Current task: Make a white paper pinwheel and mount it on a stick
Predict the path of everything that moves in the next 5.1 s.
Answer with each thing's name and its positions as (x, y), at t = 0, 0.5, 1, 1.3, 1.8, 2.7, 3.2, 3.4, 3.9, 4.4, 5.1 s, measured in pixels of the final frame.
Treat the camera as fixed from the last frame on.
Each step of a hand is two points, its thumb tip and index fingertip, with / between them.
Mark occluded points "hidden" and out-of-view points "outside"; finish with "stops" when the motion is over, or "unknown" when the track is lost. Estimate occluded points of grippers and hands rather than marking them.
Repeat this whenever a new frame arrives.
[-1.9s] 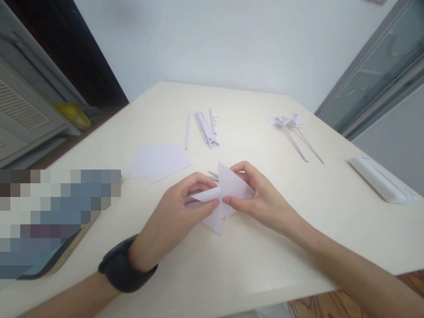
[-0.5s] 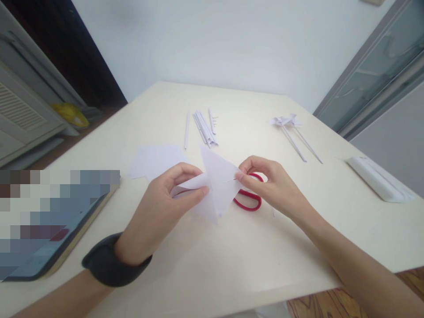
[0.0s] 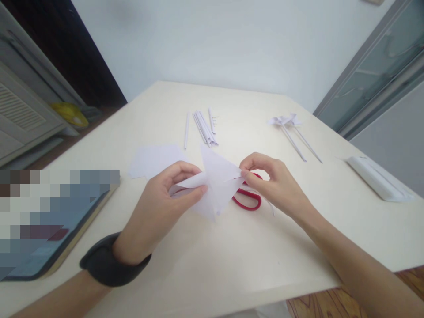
white paper pinwheel head: (212, 183) (212, 183) (215, 188) (217, 194) (220, 201) stops
left hand: (207, 185)/(204, 180) (206, 183)/(204, 177) (210, 189)/(209, 184) (212, 194)/(213, 189) (216, 202)/(218, 196) (218, 201)/(217, 193) stops
right hand: (246, 175)/(243, 179) (249, 164)/(246, 177) (242, 174)/(229, 182) (229, 199)/(225, 185) (224, 199)/(227, 196) (223, 201)/(230, 197) (222, 203)/(225, 192) (221, 204)/(224, 193) (222, 203)/(225, 193) stops

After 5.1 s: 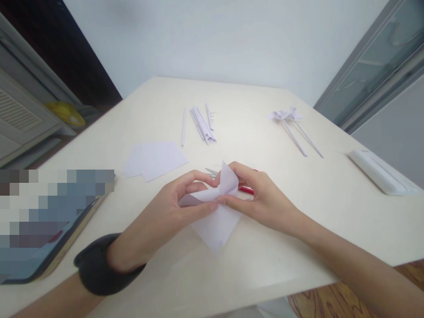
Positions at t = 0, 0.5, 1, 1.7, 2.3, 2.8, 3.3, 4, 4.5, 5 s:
white paper pinwheel head: (218, 201) (200, 176) (199, 174) (201, 177) (203, 179) (194, 170) (193, 170) (202, 180) (208, 190) (205, 187)
left hand: (218, 199)/(216, 187) (196, 174)/(197, 160) (192, 171)/(181, 158) (198, 178)/(185, 160) (200, 181)/(187, 166) (187, 163)/(183, 154) (187, 166)/(185, 152) (200, 178)/(197, 169) (209, 190)/(205, 181) (203, 180)/(200, 170)
right hand: (219, 198)/(223, 191) (223, 205)/(223, 188) (222, 187)/(220, 210) (224, 189)/(222, 207) (227, 207)/(222, 212) (227, 197)/(230, 184) (227, 194)/(220, 199) (230, 199)/(221, 208) (226, 201)/(217, 212) (214, 210)/(220, 192)

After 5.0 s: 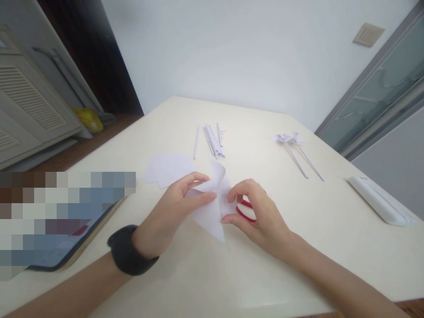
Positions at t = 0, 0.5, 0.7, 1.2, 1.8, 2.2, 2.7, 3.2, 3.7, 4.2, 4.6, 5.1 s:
white paper pinwheel head: (217, 198) (214, 190) (217, 194) (222, 201) (222, 202) (223, 203) (224, 204) (225, 204) (226, 203) (226, 209) (230, 195) (234, 188)
left hand: (216, 191)/(214, 183) (211, 182)/(217, 170) (215, 187)/(215, 180) (223, 202)/(217, 193) (224, 203)/(218, 193) (224, 204)/(220, 196) (226, 205)/(221, 197) (227, 207)/(221, 195) (226, 206)/(221, 194) (227, 211)/(223, 196) (224, 200)/(219, 186) (216, 188)/(211, 180)
right hand: (224, 219)/(231, 203) (240, 204)/(237, 193) (238, 210)/(237, 213) (239, 206)/(239, 210) (234, 205)/(235, 209) (234, 205)/(236, 211) (235, 205)/(235, 210) (235, 206)/(236, 212) (233, 207)/(236, 192) (233, 214)/(229, 215) (239, 199)/(238, 202) (244, 191)/(234, 185)

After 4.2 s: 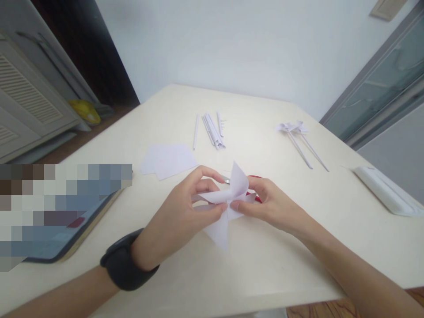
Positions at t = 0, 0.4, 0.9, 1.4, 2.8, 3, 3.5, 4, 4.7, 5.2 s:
white paper pinwheel head: (227, 201) (231, 186) (236, 178) (237, 178) (235, 192) (234, 193) (233, 199) (233, 196) (229, 201) (231, 196)
left hand: (228, 202)/(224, 186) (225, 191)/(219, 176) (217, 179)/(211, 171) (205, 167)/(209, 165) (247, 206)/(244, 195) (245, 203)/(240, 195) (243, 203)/(230, 203) (239, 199)/(235, 194) (246, 219)/(232, 205) (240, 206)/(231, 202)
right hand: (235, 205)/(231, 206) (241, 190)/(240, 193) (246, 181)/(235, 175) (249, 179)/(242, 180) (236, 200)/(235, 200) (236, 203)/(239, 203) (230, 205)/(238, 206) (232, 202)/(225, 197) (229, 206)/(228, 206) (232, 203)/(231, 204)

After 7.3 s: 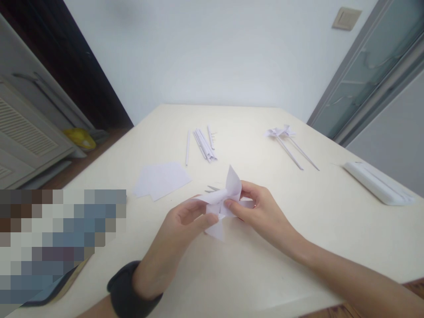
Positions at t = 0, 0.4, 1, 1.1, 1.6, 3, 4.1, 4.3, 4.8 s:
white paper pinwheel head: (222, 202) (222, 203) (222, 209) (222, 208) (223, 208) (219, 209) (219, 209) (215, 208) (208, 198)
left hand: (221, 208)/(223, 200) (225, 218)/(228, 191) (232, 222)/(224, 212) (232, 220)/(226, 210) (224, 212)/(226, 200) (226, 209)/(229, 198) (225, 209)/(227, 198) (219, 206)/(224, 198) (208, 194)/(214, 190)
right hand: (230, 201)/(231, 205) (228, 203)/(228, 205) (226, 215)/(225, 215) (226, 215)/(226, 215) (227, 214)/(226, 214) (225, 212)/(217, 209) (224, 211)/(219, 212) (220, 207)/(219, 208) (217, 144)/(218, 141)

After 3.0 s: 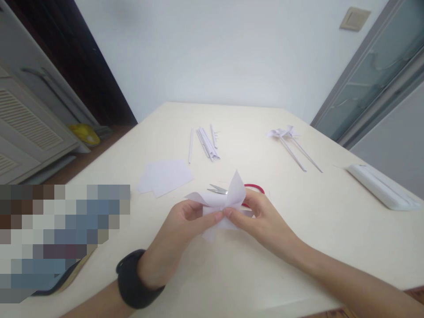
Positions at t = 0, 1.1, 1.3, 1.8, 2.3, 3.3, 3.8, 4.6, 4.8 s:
white paper pinwheel head: (222, 208) (221, 207) (218, 206) (211, 197) (210, 198) (224, 208) (226, 214) (220, 222) (220, 221)
small metal pin: hidden hidden hidden hidden (214, 140) (226, 161) (238, 177) (223, 214) (223, 213)
left hand: (229, 207)/(231, 197) (228, 207)/(229, 197) (222, 205)/(227, 197) (212, 192)/(216, 189) (211, 192)/(216, 188) (226, 203)/(229, 199) (227, 211)/(233, 207) (226, 218)/(232, 209) (224, 219)/(231, 208)
right hand: (228, 211)/(220, 208) (226, 209)/(221, 210) (223, 205)/(222, 206) (220, 143)/(221, 140) (214, 142)/(214, 138) (226, 166)/(226, 162) (249, 172)/(242, 179) (236, 213)/(222, 213) (236, 214)/(224, 217)

